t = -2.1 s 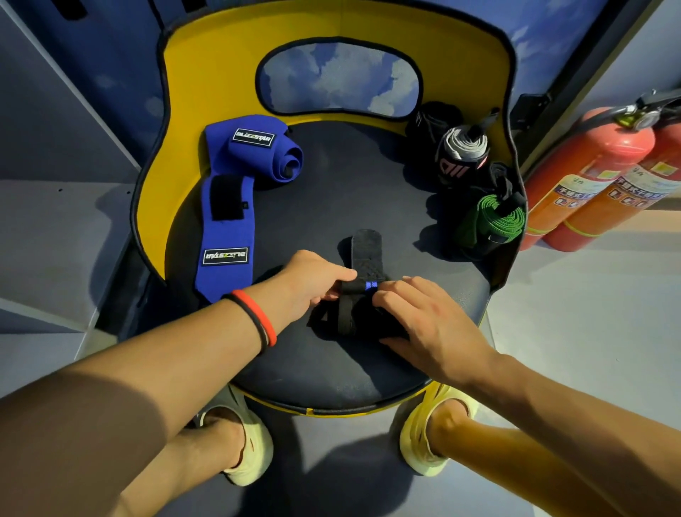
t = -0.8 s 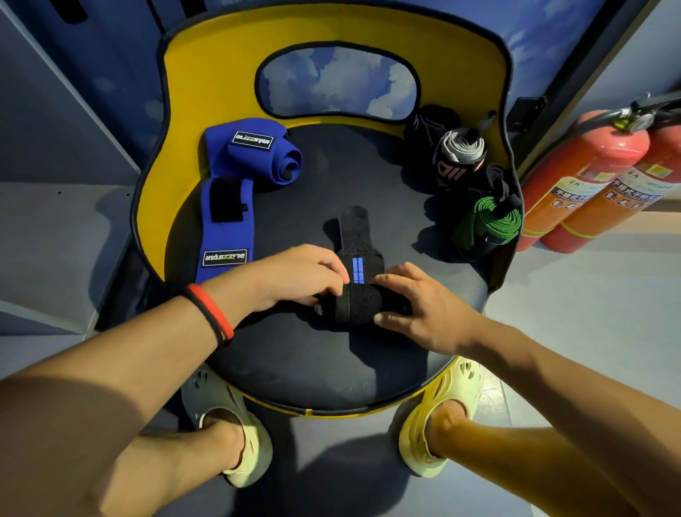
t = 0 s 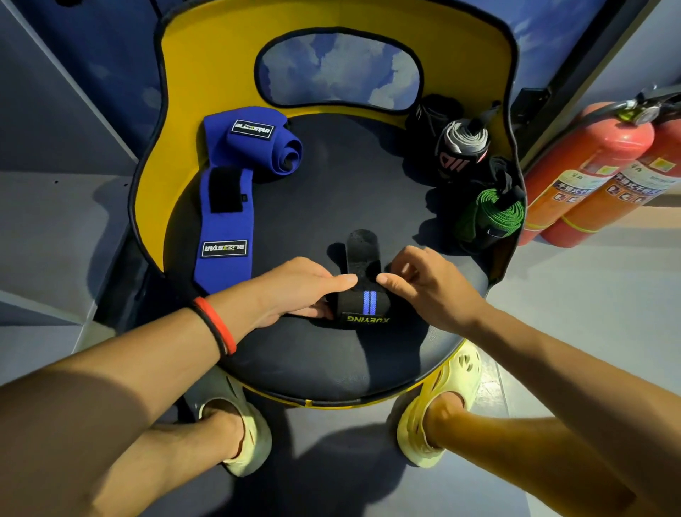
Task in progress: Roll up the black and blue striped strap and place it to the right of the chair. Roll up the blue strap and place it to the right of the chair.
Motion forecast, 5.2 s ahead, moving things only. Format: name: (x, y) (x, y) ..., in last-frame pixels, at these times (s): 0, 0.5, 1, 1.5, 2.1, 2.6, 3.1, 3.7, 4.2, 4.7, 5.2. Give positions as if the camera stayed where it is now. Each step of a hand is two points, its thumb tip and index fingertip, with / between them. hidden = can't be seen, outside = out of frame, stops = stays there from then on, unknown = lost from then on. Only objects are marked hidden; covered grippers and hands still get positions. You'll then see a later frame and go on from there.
black strap with blue stripes: (364, 293) (369, 299) (366, 300) (372, 289) (371, 303) (360, 270) (351, 278) (364, 265) (393, 201) (440, 168) (442, 169)
left hand: (355, 278)/(348, 297) (362, 268)/(353, 271) (365, 325)/(353, 294) (371, 299)/(379, 267) (369, 327)/(373, 271) (363, 309)/(350, 252) (365, 314)/(353, 258) (373, 291)/(357, 254) (395, 229)/(387, 180) (439, 190)/(434, 152) (434, 196)/(425, 140)
right hand: (376, 277)/(395, 280) (376, 318)/(379, 280) (378, 297)/(378, 281) (373, 306)/(377, 272) (362, 327)/(370, 276) (360, 300)/(379, 256) (368, 299)/(365, 261) (363, 285)/(368, 256) (416, 232)/(428, 195) (448, 224)/(458, 189) (438, 231)/(451, 189)

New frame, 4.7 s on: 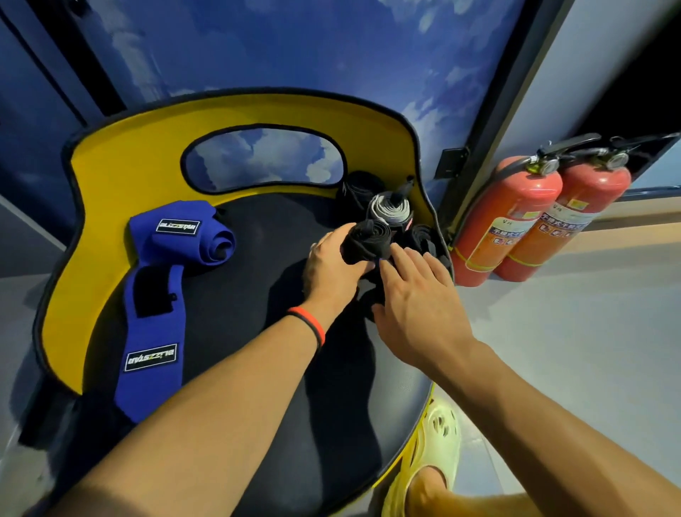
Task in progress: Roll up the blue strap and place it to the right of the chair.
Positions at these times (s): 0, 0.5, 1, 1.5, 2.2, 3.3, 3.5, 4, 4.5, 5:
black strap with blue stripes: (367, 243) (370, 242) (344, 239) stops
blue strap with logo patch: (188, 237) (188, 237) (188, 237) (188, 237) (207, 245) (177, 259) (177, 283) (203, 291) (210, 293) (195, 272)
blue strap with logo patch: (154, 319) (154, 319) (154, 319) (159, 317) (267, 375) (316, 349) (293, 326) (284, 326) (276, 327) (238, 258)
left hand: (371, 263)/(360, 227) (367, 268)/(351, 217) (275, 298)/(274, 257) (166, 334)/(150, 295) (236, 389)/(229, 370) (155, 289)/(144, 290) (163, 325)/(163, 318) (189, 319)/(190, 304) (196, 318)/(197, 300) (135, 278)/(157, 262)
right hand: (377, 303)/(383, 265) (371, 309)/(379, 263) (288, 306)/(298, 262) (225, 338)/(229, 288) (245, 319)/(258, 294) (308, 304)/(300, 287) (297, 302)/(298, 264) (278, 355)/(309, 328) (288, 399)/(315, 364) (270, 261)/(263, 245)

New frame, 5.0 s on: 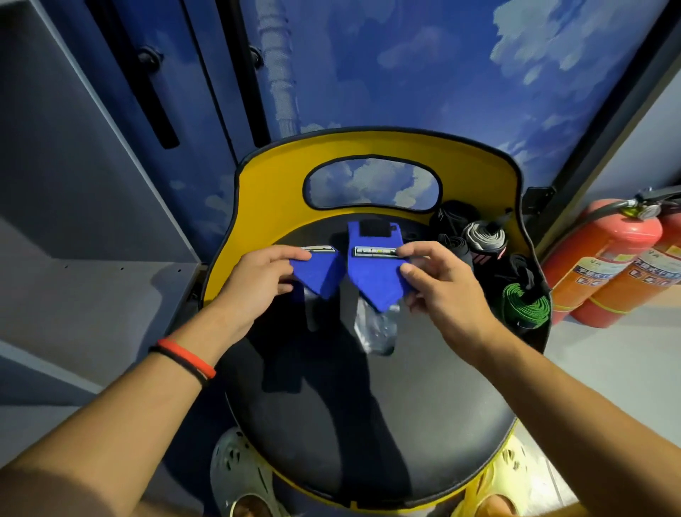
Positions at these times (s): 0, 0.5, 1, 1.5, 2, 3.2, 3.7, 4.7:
blue strap with logo patch: (317, 272) (330, 304) (347, 303) (357, 304) (370, 310) (373, 300) (375, 338) (362, 314)
blue strap with logo patch: (376, 261) (360, 251) (382, 279) (386, 280) (387, 296) (380, 299) (373, 336) (365, 314)
left hand: (289, 268)/(310, 257) (327, 263)/(323, 250) (344, 241)/(350, 245) (346, 235)/(337, 216) (362, 241)/(356, 216) (356, 232)/(367, 239) (355, 264)/(358, 264) (348, 269)/(348, 245)
right hand: (403, 267)/(400, 253) (390, 274)/(364, 250) (376, 243)/(375, 274) (395, 242)/(366, 252) (395, 235)/(368, 244) (387, 242)/(374, 259) (383, 259)/(371, 282) (373, 287)/(361, 301)

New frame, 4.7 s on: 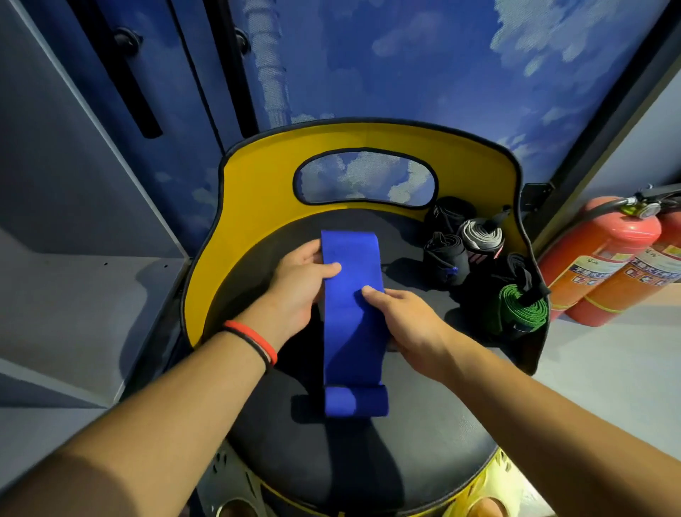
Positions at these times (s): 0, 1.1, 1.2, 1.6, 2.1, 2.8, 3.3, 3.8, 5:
blue strap with logo patch: (353, 314) (364, 317) (365, 317) (366, 335) (369, 353) (373, 354) (367, 329) (373, 324) (369, 323)
blue strap with logo patch: (355, 317) (367, 321) (368, 320) (369, 338) (371, 357) (375, 357) (369, 332) (375, 327) (370, 326)
left hand: (338, 269)/(338, 243) (359, 318)/(359, 300) (364, 324)/(359, 299) (359, 327)/(375, 308) (362, 330)/(376, 309) (413, 347)/(380, 325) (390, 323)/(374, 286) (368, 349)/(370, 336) (353, 420)/(368, 429)
right hand: (364, 288)/(351, 302) (377, 350)/(400, 350) (373, 359)/(397, 350) (377, 421)/(386, 420) (401, 480)/(375, 464) (403, 487)/(394, 486) (386, 460)/(380, 448) (390, 451)/(379, 429) (392, 433)/(390, 431)

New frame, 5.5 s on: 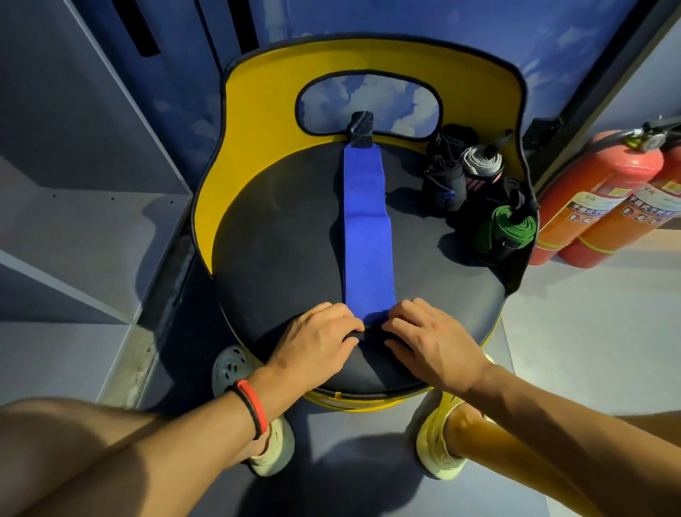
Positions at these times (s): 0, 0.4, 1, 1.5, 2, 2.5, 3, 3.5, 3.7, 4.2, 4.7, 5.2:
blue strap with logo patch: (368, 232) (368, 235) (368, 232) (366, 232) (367, 236) (367, 237) (362, 260) (363, 260) (363, 257) (363, 253) (367, 255) (369, 276)
blue strap with logo patch: (369, 236) (369, 238) (369, 235) (367, 235) (369, 239) (368, 241) (363, 263) (364, 263) (364, 260) (364, 256) (368, 258) (370, 279)
left hand: (357, 336)/(361, 326) (354, 321)/(358, 317) (356, 304)/(350, 298) (352, 300)/(346, 307) (354, 289)/(342, 293) (352, 306)/(347, 289) (349, 310)/(340, 318) (351, 300)/(340, 307) (355, 321)/(345, 298) (347, 288)/(333, 276) (347, 288)/(336, 280) (360, 303)/(343, 318)
right hand: (389, 338)/(387, 326) (384, 337)/(386, 322) (383, 302)/(388, 304) (386, 298)/(387, 300) (381, 312)/(386, 298) (386, 296)/(387, 303) (378, 307)/(387, 311) (378, 330)/(378, 318) (380, 318)/(375, 301) (382, 289)/(391, 289) (384, 298)/(385, 291) (383, 309)/(395, 302)

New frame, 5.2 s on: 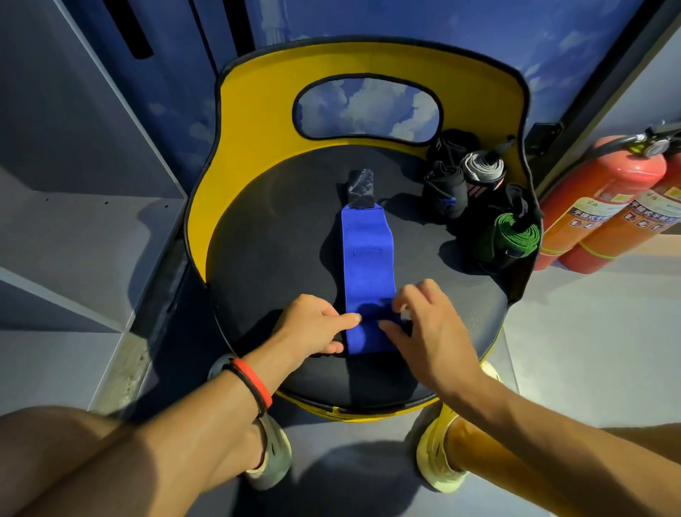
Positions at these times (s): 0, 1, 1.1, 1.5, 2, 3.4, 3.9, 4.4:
blue strap with logo patch: (368, 286) (375, 284) (377, 280) (370, 281) (373, 290) (368, 291) (372, 290) (374, 322)
blue strap with logo patch: (369, 289) (376, 287) (378, 283) (371, 284) (374, 293) (369, 294) (373, 293) (375, 325)
left hand: (359, 314)/(341, 330) (355, 291)/(348, 303) (368, 301)/(356, 304) (365, 308)/(350, 322) (352, 290)/(337, 305) (354, 276)/(347, 281) (367, 298)/(355, 299) (364, 320)/(350, 332)
right hand: (383, 320)/(395, 313) (379, 313)/(376, 298) (379, 301)/(383, 296) (380, 291)/(398, 284) (365, 326)/(387, 306) (386, 339)/(380, 295) (383, 306)/(396, 285) (384, 305)/(397, 313)

